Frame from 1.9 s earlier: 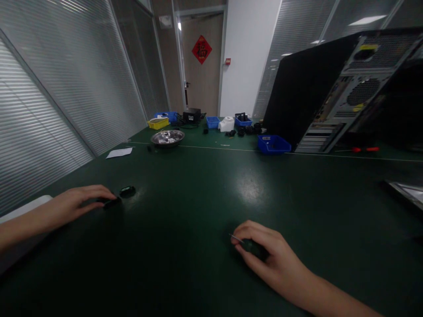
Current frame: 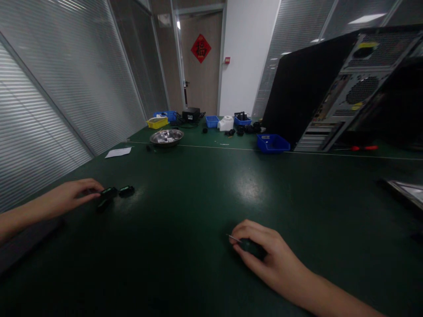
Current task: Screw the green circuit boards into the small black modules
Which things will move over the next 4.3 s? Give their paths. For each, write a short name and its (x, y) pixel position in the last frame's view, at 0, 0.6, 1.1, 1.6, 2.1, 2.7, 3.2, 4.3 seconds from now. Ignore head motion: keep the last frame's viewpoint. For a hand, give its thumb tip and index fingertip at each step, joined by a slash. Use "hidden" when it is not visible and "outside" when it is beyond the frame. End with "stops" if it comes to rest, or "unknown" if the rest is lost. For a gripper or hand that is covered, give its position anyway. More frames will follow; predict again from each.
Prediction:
small screwdriver with dark green handle: (248, 246) (247, 244) (252, 220) (243, 232) (243, 234) (243, 235) (243, 237) (243, 238)
small black module with green circuit board: (108, 193) (123, 172) (214, 223) stops
left hand: (104, 192)/(105, 193) (125, 175)/(125, 173) (217, 232)/(223, 227) stops
right hand: (237, 247)/(230, 249) (237, 246)/(228, 243) (247, 226)/(235, 207) (241, 233)/(225, 222) (240, 235)/(224, 225) (241, 238)/(223, 225) (240, 241)/(222, 226) (240, 242)/(222, 226)

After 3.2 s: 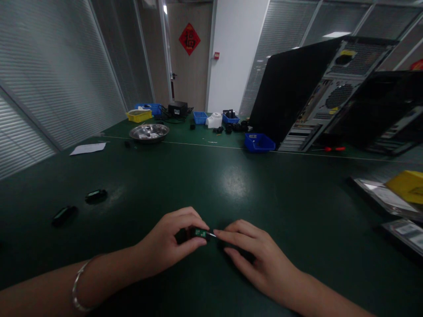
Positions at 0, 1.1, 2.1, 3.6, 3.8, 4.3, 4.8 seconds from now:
left hand: (203, 240)/(211, 233) (204, 243)/(212, 235) (207, 244)/(214, 236) (206, 241)/(211, 228) (206, 235)/(211, 222) (205, 229)/(211, 224) (208, 247)/(212, 232)

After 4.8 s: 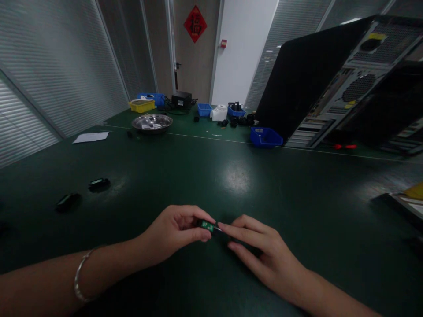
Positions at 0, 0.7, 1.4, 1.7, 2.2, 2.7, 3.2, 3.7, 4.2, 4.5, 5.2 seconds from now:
small screwdriver with dark green handle: (238, 242) (237, 245) (238, 244) (239, 242) (237, 244) (231, 257) (234, 252) (239, 239) (237, 241) stops
left hand: (212, 241)/(217, 226) (215, 244)/(218, 233) (219, 242)/(221, 227) (217, 236)/(217, 221) (211, 234)/(211, 223) (209, 224)/(211, 204) (211, 235)/(220, 210) (211, 225)/(219, 216) (211, 226)/(217, 219) (213, 230)/(218, 219) (211, 225)/(216, 220)
right hand: (233, 245)/(215, 226) (233, 249)/(213, 227) (234, 245)/(213, 226) (235, 245)/(216, 225) (232, 250)/(213, 227) (229, 265)/(207, 237) (231, 258)/(210, 234) (235, 243)/(216, 221) (234, 243)/(215, 224) (234, 243)/(216, 224) (231, 245)/(216, 234)

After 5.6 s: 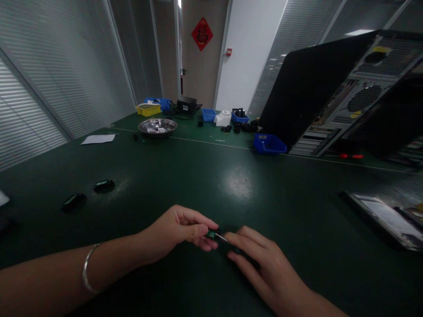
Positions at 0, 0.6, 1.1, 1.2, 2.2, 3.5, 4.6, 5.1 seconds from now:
small screwdriver with dark green handle: (236, 249) (237, 253) (240, 245) (241, 243) (243, 240) (239, 250) (238, 253) (236, 254)
small black module with green circuit board: (210, 233) (210, 237) (208, 223) (207, 224) (207, 219) (206, 234) (204, 236) (204, 237)
left hand: (213, 230)/(219, 228) (212, 234)/(219, 231) (212, 232)/(214, 221) (212, 234)/(213, 223) (211, 230)/(213, 216) (213, 246)/(221, 234) (213, 247)/(220, 239) (214, 250)/(219, 242)
right hand: (232, 255)/(217, 244) (230, 256)/(216, 246) (235, 250)/(221, 241) (235, 249)/(221, 239) (236, 245)/(224, 230) (236, 256)/(217, 236) (233, 256)/(213, 237) (232, 258)/(213, 239)

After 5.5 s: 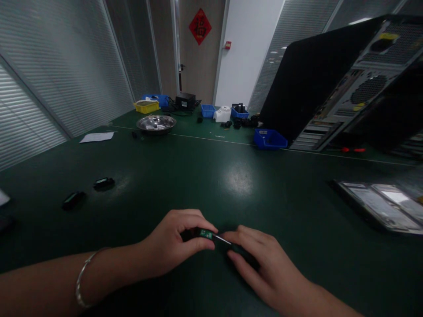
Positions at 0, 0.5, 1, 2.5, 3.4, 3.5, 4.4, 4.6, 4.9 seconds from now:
left hand: (214, 245)/(219, 237) (215, 244)/(220, 232) (215, 246)/(222, 233) (215, 243)/(207, 216) (214, 242)/(223, 228) (213, 240)/(222, 226) (216, 246)/(224, 230) stops
right hand: (230, 253)/(217, 245) (235, 253)/(218, 238) (233, 253)/(217, 239) (236, 261)/(217, 235) (238, 258)/(221, 235) (237, 255)/(218, 234) (236, 253)/(218, 231) stops

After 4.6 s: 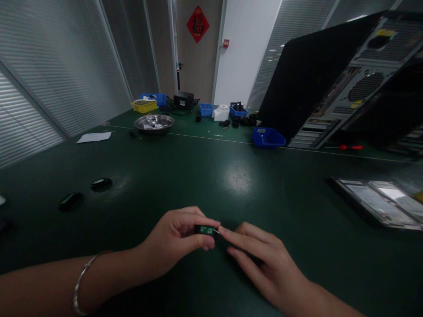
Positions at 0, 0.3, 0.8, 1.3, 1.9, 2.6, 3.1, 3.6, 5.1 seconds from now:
small screwdriver with dark green handle: (237, 247) (236, 247) (237, 248) (239, 244) (238, 262) (238, 245) stops
small black module with green circuit board: (206, 230) (206, 232) (206, 230) (206, 226) (213, 228) (206, 226) (207, 224) (208, 223) (210, 221)
left hand: (216, 245)/(224, 229) (214, 243)/(223, 228) (215, 247)/(225, 229) (212, 238)/(211, 224) (213, 242)/(225, 219) (210, 235)/(218, 225) (212, 234)/(219, 221) (213, 229)/(220, 221) (213, 224)/(219, 218)
right hand: (234, 251)/(216, 229) (232, 251)/(213, 229) (232, 249)/(215, 228) (235, 253)/(220, 228) (234, 270)/(215, 236) (235, 249)/(217, 229) (234, 245)/(215, 226) stops

